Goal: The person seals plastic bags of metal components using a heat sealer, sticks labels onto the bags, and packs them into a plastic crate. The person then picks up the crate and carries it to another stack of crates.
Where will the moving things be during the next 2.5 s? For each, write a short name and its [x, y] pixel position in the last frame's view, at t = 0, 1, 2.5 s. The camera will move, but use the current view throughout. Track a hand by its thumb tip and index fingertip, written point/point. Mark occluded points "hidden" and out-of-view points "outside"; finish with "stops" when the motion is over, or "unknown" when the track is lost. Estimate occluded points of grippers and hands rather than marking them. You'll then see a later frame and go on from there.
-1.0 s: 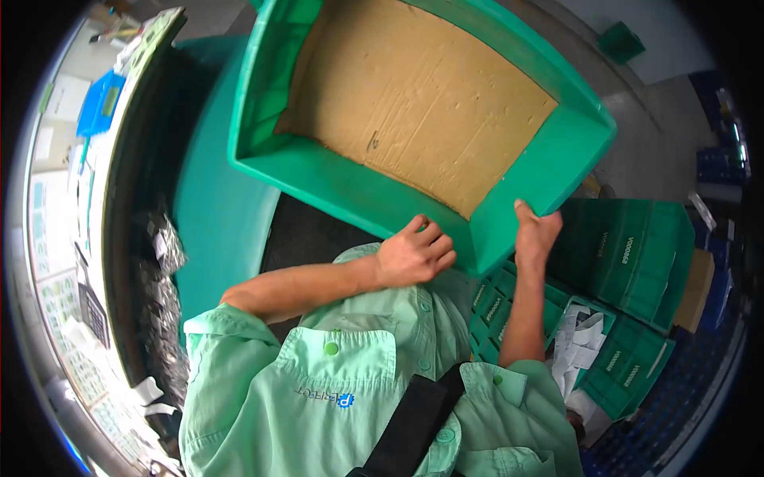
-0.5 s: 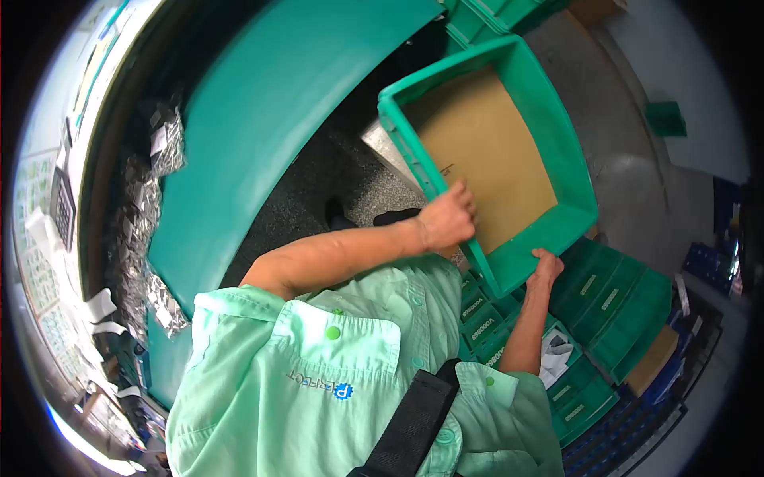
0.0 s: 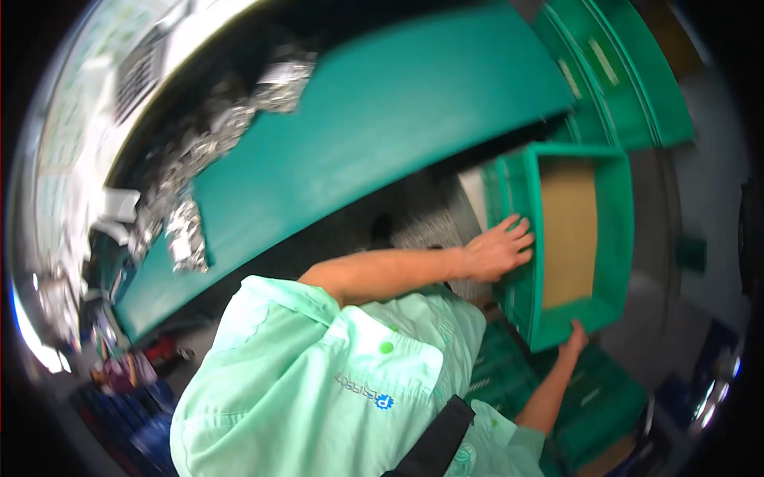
green plastic crate with cardboard liner: [561, 238] [416, 177] [416, 177]
labeled clear bag of metal parts: [283, 83] [284, 91] [272, 148]
labeled clear bag of metal parts: [186, 235] [186, 235] [235, 216]
left hand: [502, 265]/[525, 252] [283, 83]/[276, 88] [219, 226]/[223, 213]
right hand: [574, 319]/[575, 316] [295, 77]/[301, 82] [230, 209]/[244, 198]

